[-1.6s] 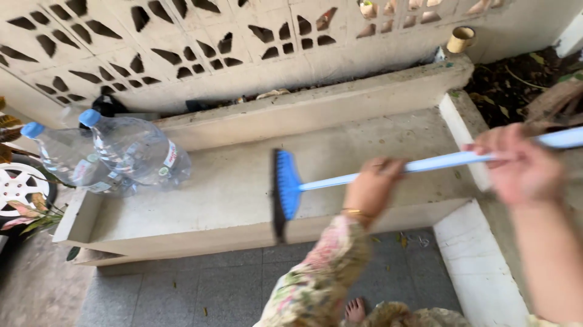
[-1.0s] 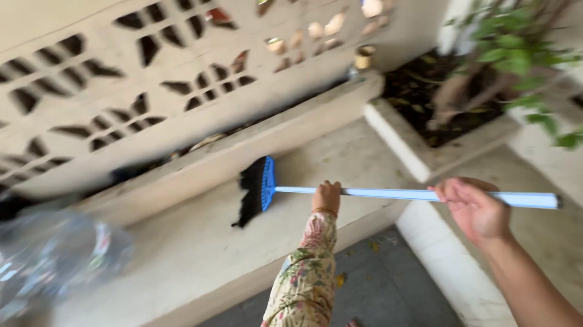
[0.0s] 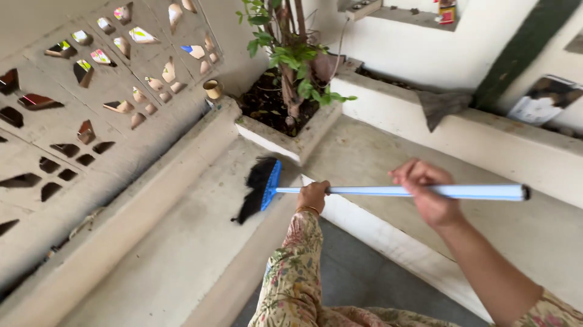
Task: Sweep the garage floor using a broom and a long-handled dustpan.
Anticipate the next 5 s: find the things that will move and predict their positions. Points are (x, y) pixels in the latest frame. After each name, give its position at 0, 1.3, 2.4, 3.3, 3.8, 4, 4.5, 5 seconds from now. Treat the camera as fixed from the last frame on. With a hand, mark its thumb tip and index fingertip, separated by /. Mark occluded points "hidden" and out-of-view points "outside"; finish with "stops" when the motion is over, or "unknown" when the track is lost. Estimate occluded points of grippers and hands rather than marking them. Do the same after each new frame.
blue broom with black bristles: (355, 191) (308, 159) (321, 144) (395, 177) (358, 195) (312, 172) (379, 211) (423, 211)
left hand: (324, 190)/(328, 192) (291, 171)/(293, 153) (262, 188)/(258, 174) (319, 209)/(315, 193) (293, 216)/(286, 202) (282, 223)/(277, 209) (302, 222)/(297, 207) (398, 212)/(393, 198)
right hand: (407, 182)/(419, 192) (331, 159)/(319, 160) (348, 138)/(343, 139) (434, 172)/(428, 172) (402, 177)/(395, 182) (336, 169)/(332, 170) (433, 208)/(425, 210) (502, 212)/(486, 216)

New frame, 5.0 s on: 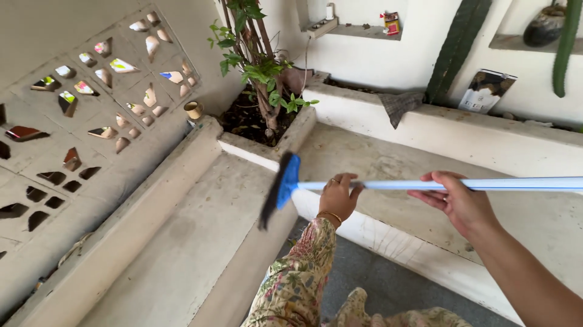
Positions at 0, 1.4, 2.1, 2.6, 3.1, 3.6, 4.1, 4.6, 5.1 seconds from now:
blue broom with black bristles: (378, 185) (410, 217) (365, 239) (359, 248) (358, 229) (342, 282) (352, 250) outside (365, 258)
left hand: (360, 191)/(355, 180) (407, 223)/(405, 214) (360, 245)/(358, 237) (350, 253)/(352, 244) (338, 280)/(329, 265) outside outside outside outside
right hand: (435, 174)/(425, 180) (436, 203)/(426, 207) (381, 223)/(375, 229) (368, 230)/(361, 236) (374, 235)/(377, 237) (355, 281)/(356, 281) (369, 271)/(370, 266) outside (389, 266)/(389, 263)

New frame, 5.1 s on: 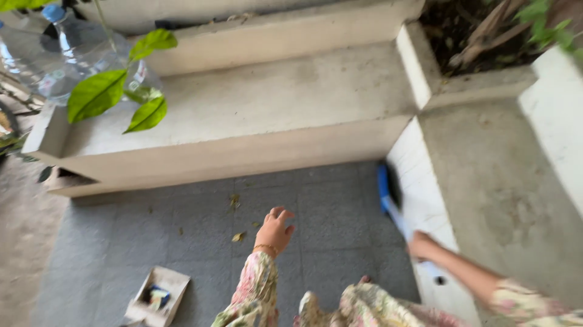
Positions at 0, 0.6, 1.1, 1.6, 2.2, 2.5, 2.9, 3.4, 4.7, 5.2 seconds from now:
blue broom with black bristles: (403, 225) (332, 263) outside outside outside outside outside outside outside outside
left hand: (291, 227)/(291, 215) (292, 237)/(294, 231) (287, 293)/(285, 293) outside outside outside outside outside outside outside
right hand: (412, 249)/(415, 249) (354, 293)/(355, 294) outside outside outside outside outside outside outside outside

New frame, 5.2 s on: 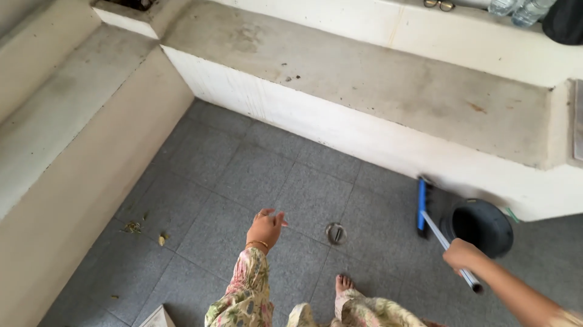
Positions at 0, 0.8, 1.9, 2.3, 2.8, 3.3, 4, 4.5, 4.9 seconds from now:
blue broom with black bristles: (439, 236) (229, 223) (154, 148) (108, 194) (97, 199) (76, 279) (91, 277) (23, 278) (28, 284)
white long-handled dustpan: (159, 319) (159, 319) (159, 319) (159, 319) (159, 319) (159, 319) outside outside outside
left hand: (280, 215)/(284, 227) (164, 244)/(165, 240) (92, 212)/(88, 210) (63, 250)/(60, 251) (6, 325)/outside outside outside outside outside
right hand: (448, 260)/(449, 263) (251, 229)/(251, 230) (169, 147)/(171, 146) (128, 188)/(129, 187) (119, 185)/(120, 188) (99, 263)/(101, 261) (109, 265)/(108, 261) (39, 250)/(43, 247) (44, 269)/(45, 263)

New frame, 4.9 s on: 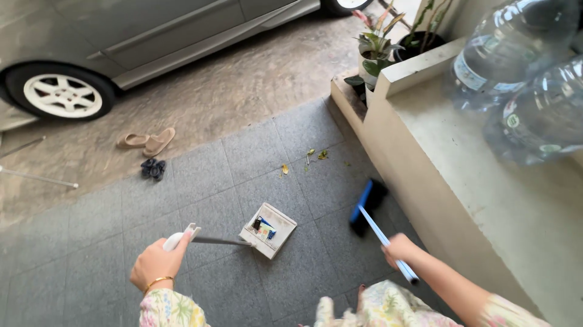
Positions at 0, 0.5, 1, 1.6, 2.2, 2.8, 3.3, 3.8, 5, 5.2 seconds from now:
blue broom with black bristles: (378, 233) (402, 228) (358, 185) (320, 267) outside (306, 296) (334, 254) outside outside (347, 279)
white long-handled dustpan: (267, 232) (269, 231) (263, 235) (222, 267) outside outside (178, 277) (187, 251) outside outside
left hand: (189, 234)/(172, 250) (185, 244)/(174, 257) (187, 253)/(175, 268) outside outside outside outside outside outside outside
right hand: (384, 250)/(389, 256) (424, 262)/(425, 265) (371, 203)/(373, 205) (345, 273)/(350, 278) outside (328, 290)/(335, 290) (362, 257)/(358, 252) (400, 315)/(402, 315) outside (369, 264)/(365, 257)

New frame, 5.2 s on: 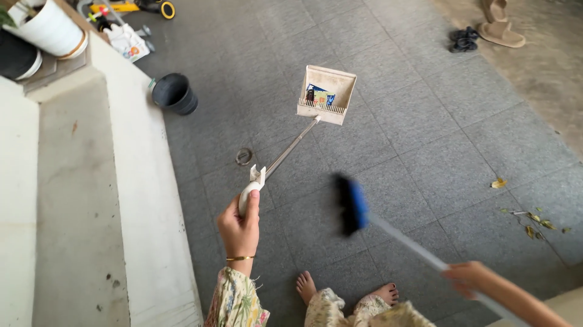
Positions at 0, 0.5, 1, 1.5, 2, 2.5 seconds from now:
blue broom with black bristles: (414, 248) (386, 208) (210, 268) (329, 170) (490, 187) (457, 213)
white long-handled dustpan: (325, 97) (228, 84) (181, 82) (210, 79) (330, 40) (428, 8)
left hand: (254, 192)/(258, 200) (168, 173)/(176, 177) (125, 170)/(134, 176) (165, 150)/(171, 161) (253, 98)/(255, 113) (297, 47)/(299, 67)
right hand: (442, 274)/(443, 271) (406, 240)/(410, 241) (255, 271)/(257, 267) (343, 190)/(346, 198) (483, 213)/(491, 215) (465, 229)/(464, 236)

